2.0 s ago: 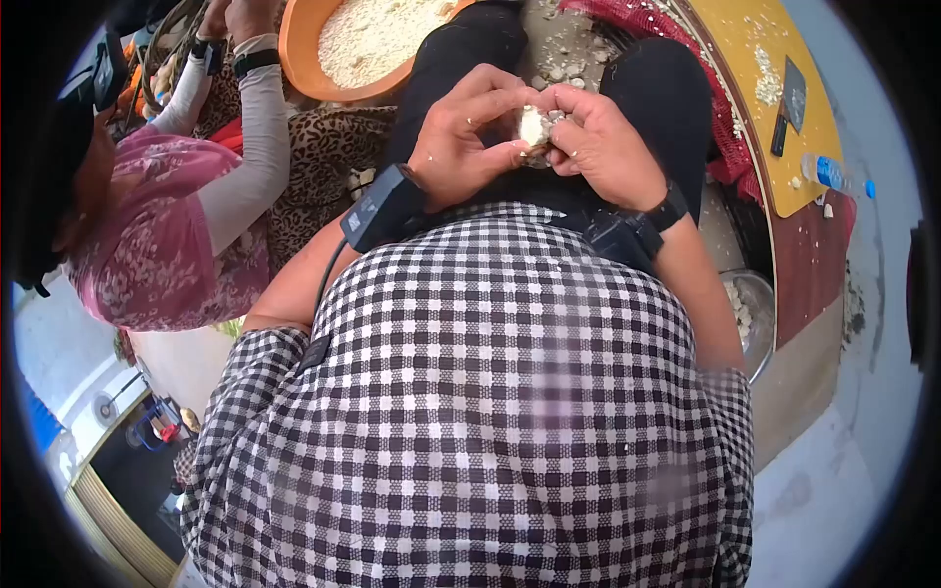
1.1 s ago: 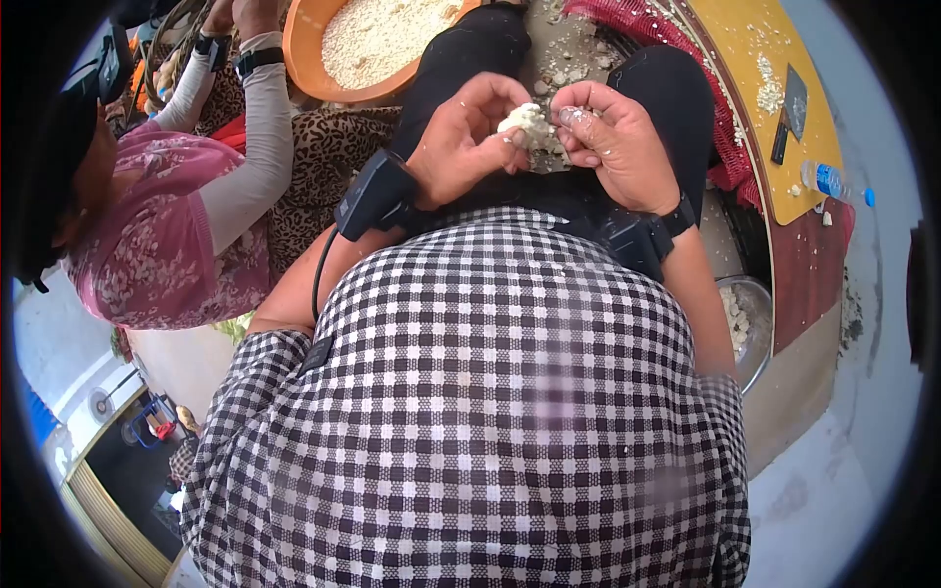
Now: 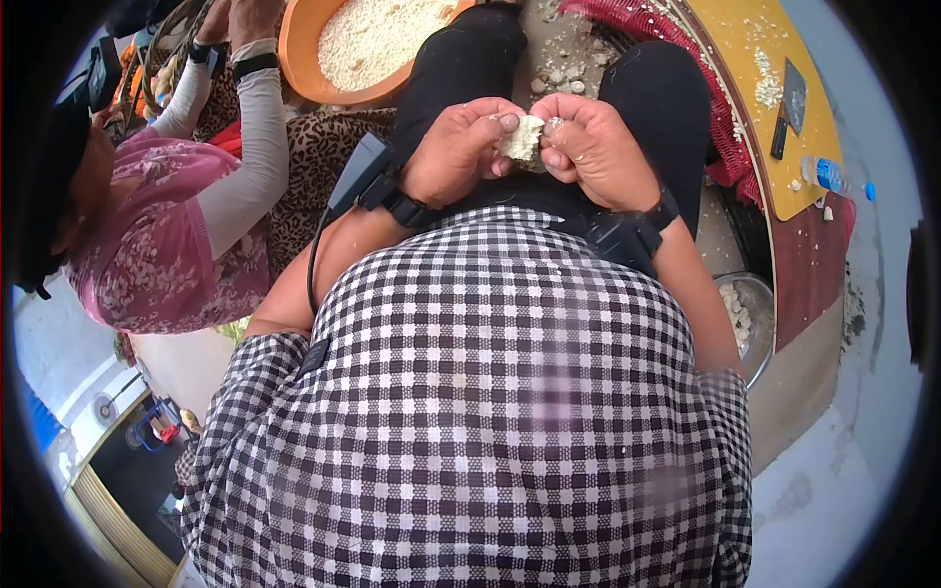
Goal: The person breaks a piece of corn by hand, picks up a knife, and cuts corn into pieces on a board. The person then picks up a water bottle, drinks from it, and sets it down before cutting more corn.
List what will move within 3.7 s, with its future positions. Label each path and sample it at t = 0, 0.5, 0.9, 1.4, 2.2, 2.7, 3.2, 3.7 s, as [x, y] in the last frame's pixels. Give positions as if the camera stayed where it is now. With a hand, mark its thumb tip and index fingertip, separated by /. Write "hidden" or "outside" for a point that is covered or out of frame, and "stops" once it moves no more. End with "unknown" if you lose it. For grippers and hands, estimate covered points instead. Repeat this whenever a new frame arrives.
small piece of white corn: [522, 137] [505, 125] [515, 134] [514, 141] [463, 105] [451, 102] [480, 111] [524, 153]
handful of white corn kernels: hidden [563, 142] [562, 134] [560, 124] outside hidden hidden hidden
left hand: [507, 111]/[526, 121] [492, 103]/[513, 109] [502, 113]/[517, 118] [504, 119]/[525, 126] [449, 92]/[472, 92] [427, 102]/[463, 87] [462, 108]/[490, 102] [505, 145]/[517, 150]
right hand: [542, 128]/[533, 126] [553, 112]/[539, 116] [540, 117]/[528, 119] [536, 128]/[529, 132] outside outside [508, 91]/[490, 84] [531, 152]/[512, 137]

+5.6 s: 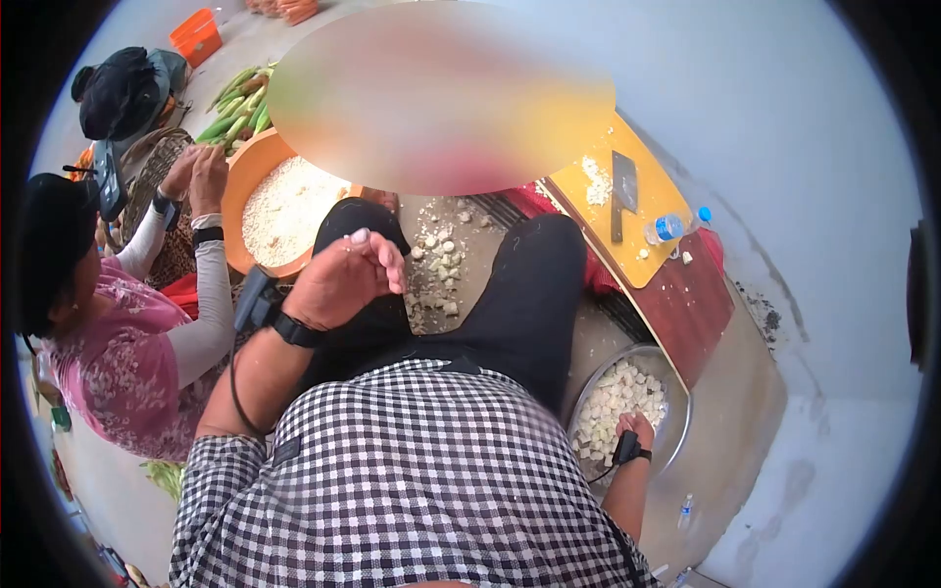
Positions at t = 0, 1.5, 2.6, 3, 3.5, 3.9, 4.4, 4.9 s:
left hand: [362, 230]/[384, 265] [416, 353]/[418, 344] [399, 344]/[407, 338] [410, 357]/[417, 341] [403, 322]/[394, 317] [399, 339]/[399, 332] [403, 367]/[402, 362] [453, 299]/[458, 297]
right hand: [637, 414]/[635, 413] [522, 368]/[526, 372] [480, 369]/[478, 369] [482, 326]/[481, 324] [497, 313]/[496, 307] [491, 352]/[486, 344] [504, 382]/[497, 377] [549, 312]/[538, 301]

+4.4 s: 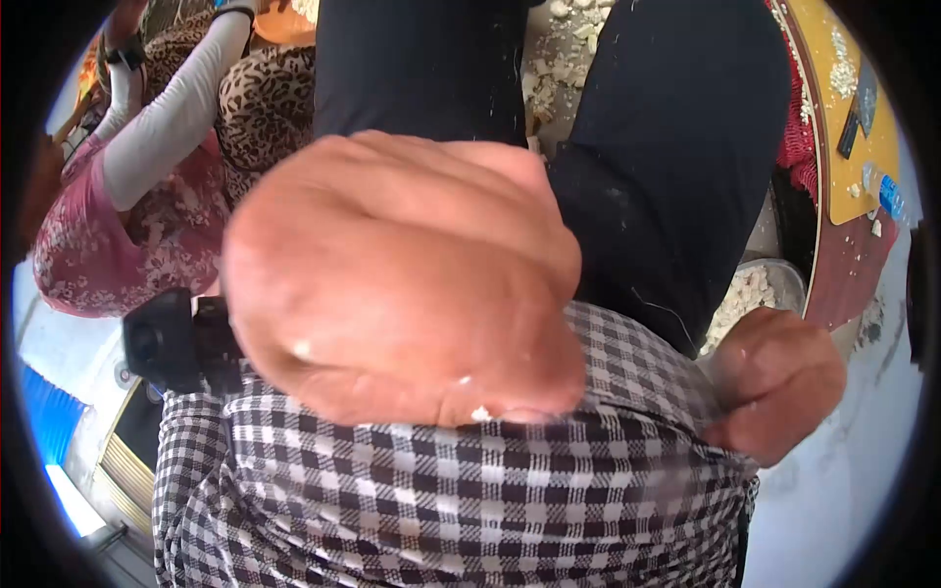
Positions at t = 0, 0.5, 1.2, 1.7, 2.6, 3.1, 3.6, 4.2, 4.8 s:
left hand: [524, 413]/[525, 371] [699, 147]/[698, 138] [792, 54]/[778, 36] [767, 47]/[761, 34] unknown
right hand: [715, 429]/[713, 424] [815, 268]/[809, 231] [755, 176]/[744, 180] [746, 177]/[738, 164] unknown

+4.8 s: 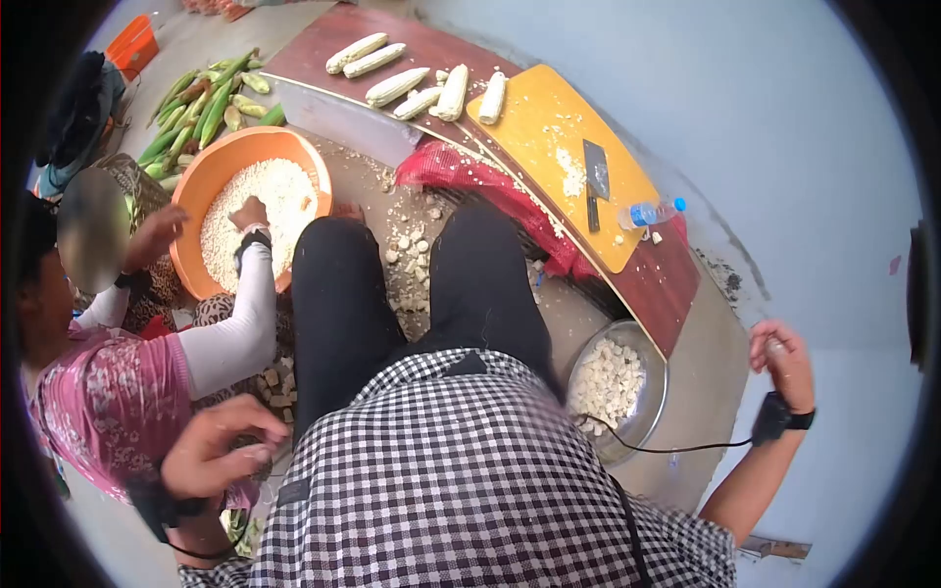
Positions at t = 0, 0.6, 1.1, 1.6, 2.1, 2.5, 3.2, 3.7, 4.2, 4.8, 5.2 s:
cleaver with black handle: [595, 181] [595, 181] [595, 181] [602, 172] [589, 144] [568, 165] [571, 152] [606, 200] [598, 188] [588, 211] [585, 196]
left hand: [263, 457]/[277, 434] [201, 450]/[247, 395] [513, 144]/[522, 141] [542, 179]/[548, 181] [537, 168]/[545, 169] [537, 169]/[546, 171] [535, 161]/[542, 161] [534, 164]/[540, 164] [537, 158]/[537, 154] [553, 179]/[552, 158] [576, 171]/[576, 143]
right hand: [772, 342]/[762, 333] [843, 280]/[830, 268] [597, 233]/[612, 215] [598, 198]/[610, 182] [593, 171]/[598, 163] [595, 195]/[597, 184] [559, 184]/[565, 178] [586, 227]/[592, 223] [583, 222]/[588, 216] [568, 237]/[570, 235] [566, 222]/[566, 222]

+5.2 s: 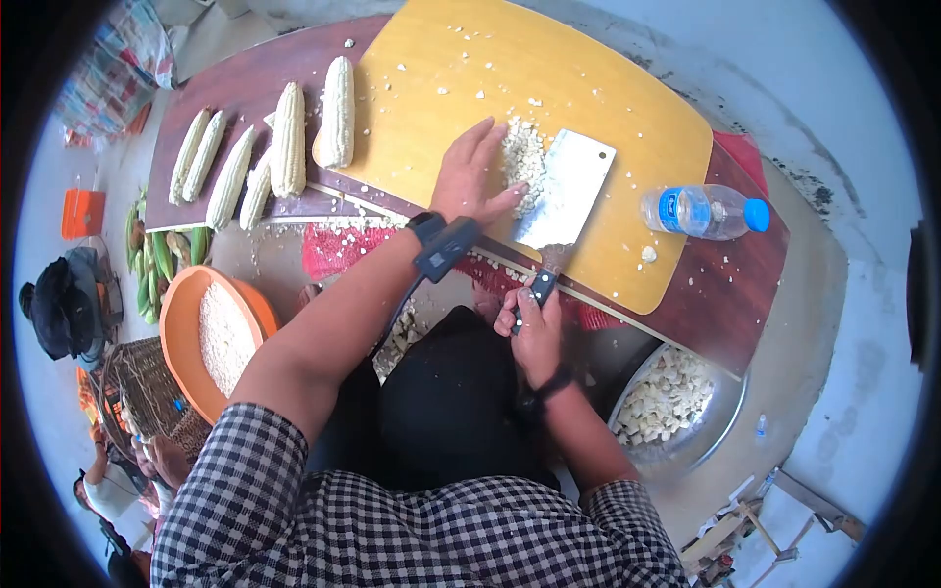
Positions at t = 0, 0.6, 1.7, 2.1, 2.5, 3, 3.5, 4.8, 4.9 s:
cleaver with black handle: [563, 201] [546, 179] [253, 212] [151, 340] [172, 317] [525, 180] [592, 154] [590, 147] [590, 147]
husked white corn cob: [338, 112] [338, 112] [338, 112] [338, 112] [338, 112] [338, 112] [338, 112] [202, 361] [200, 408]
left hand: [517, 184]/[499, 125] [543, 150]/[534, 111] [165, 286]/[152, 259] [141, 392]/[132, 386] [154, 419]/[149, 407] [176, 501]/[178, 495] [254, 424]/[268, 418] [206, 403]/[220, 370] [196, 409]/[208, 369]
right hand: [524, 290]/[528, 285] [504, 268]/[508, 264] [247, 428]/[243, 411] [168, 450]/[169, 443] [189, 471]/[184, 462] [446, 384]/[454, 385] [558, 268]/[578, 244] [245, 407]/[233, 357] [249, 464]/[232, 398]

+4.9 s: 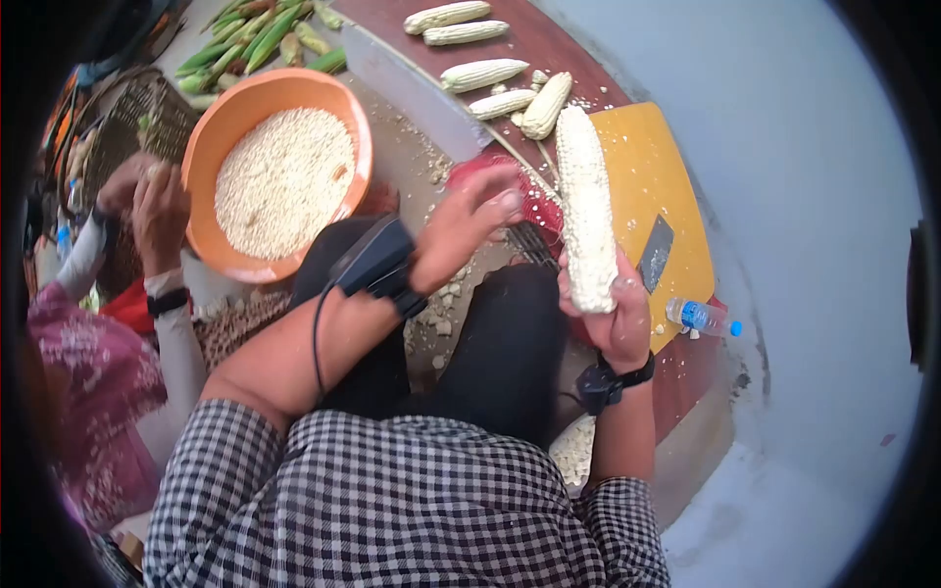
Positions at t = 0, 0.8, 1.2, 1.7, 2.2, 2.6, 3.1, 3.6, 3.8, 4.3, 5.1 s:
husked white corn cob: [587, 209] [450, 184] [463, 168] [412, 195] [373, 230] [355, 250] [348, 225] [313, 216] [308, 217] [333, 232] [352, 212]
left hand: [510, 194]/[517, 180] [445, 177]/[459, 192] [430, 225]/[418, 238] [395, 193]/[404, 192] [332, 203]/[357, 232] [344, 214]/[368, 231] [294, 181]/[349, 181] [287, 176]/[346, 178] [281, 173]/[337, 180] [356, 185]/[380, 187] [346, 173]/[376, 184]
right hand: [614, 274]/[584, 225] [451, 251]/[491, 193] [476, 225]/[496, 180] [438, 248]/[446, 194] [409, 280]/[409, 217] [388, 305]/[387, 239] [408, 261]/[378, 226] [369, 254]/[353, 240] [341, 283]/[355, 237] [338, 290]/[363, 271] [389, 344]/[388, 338]

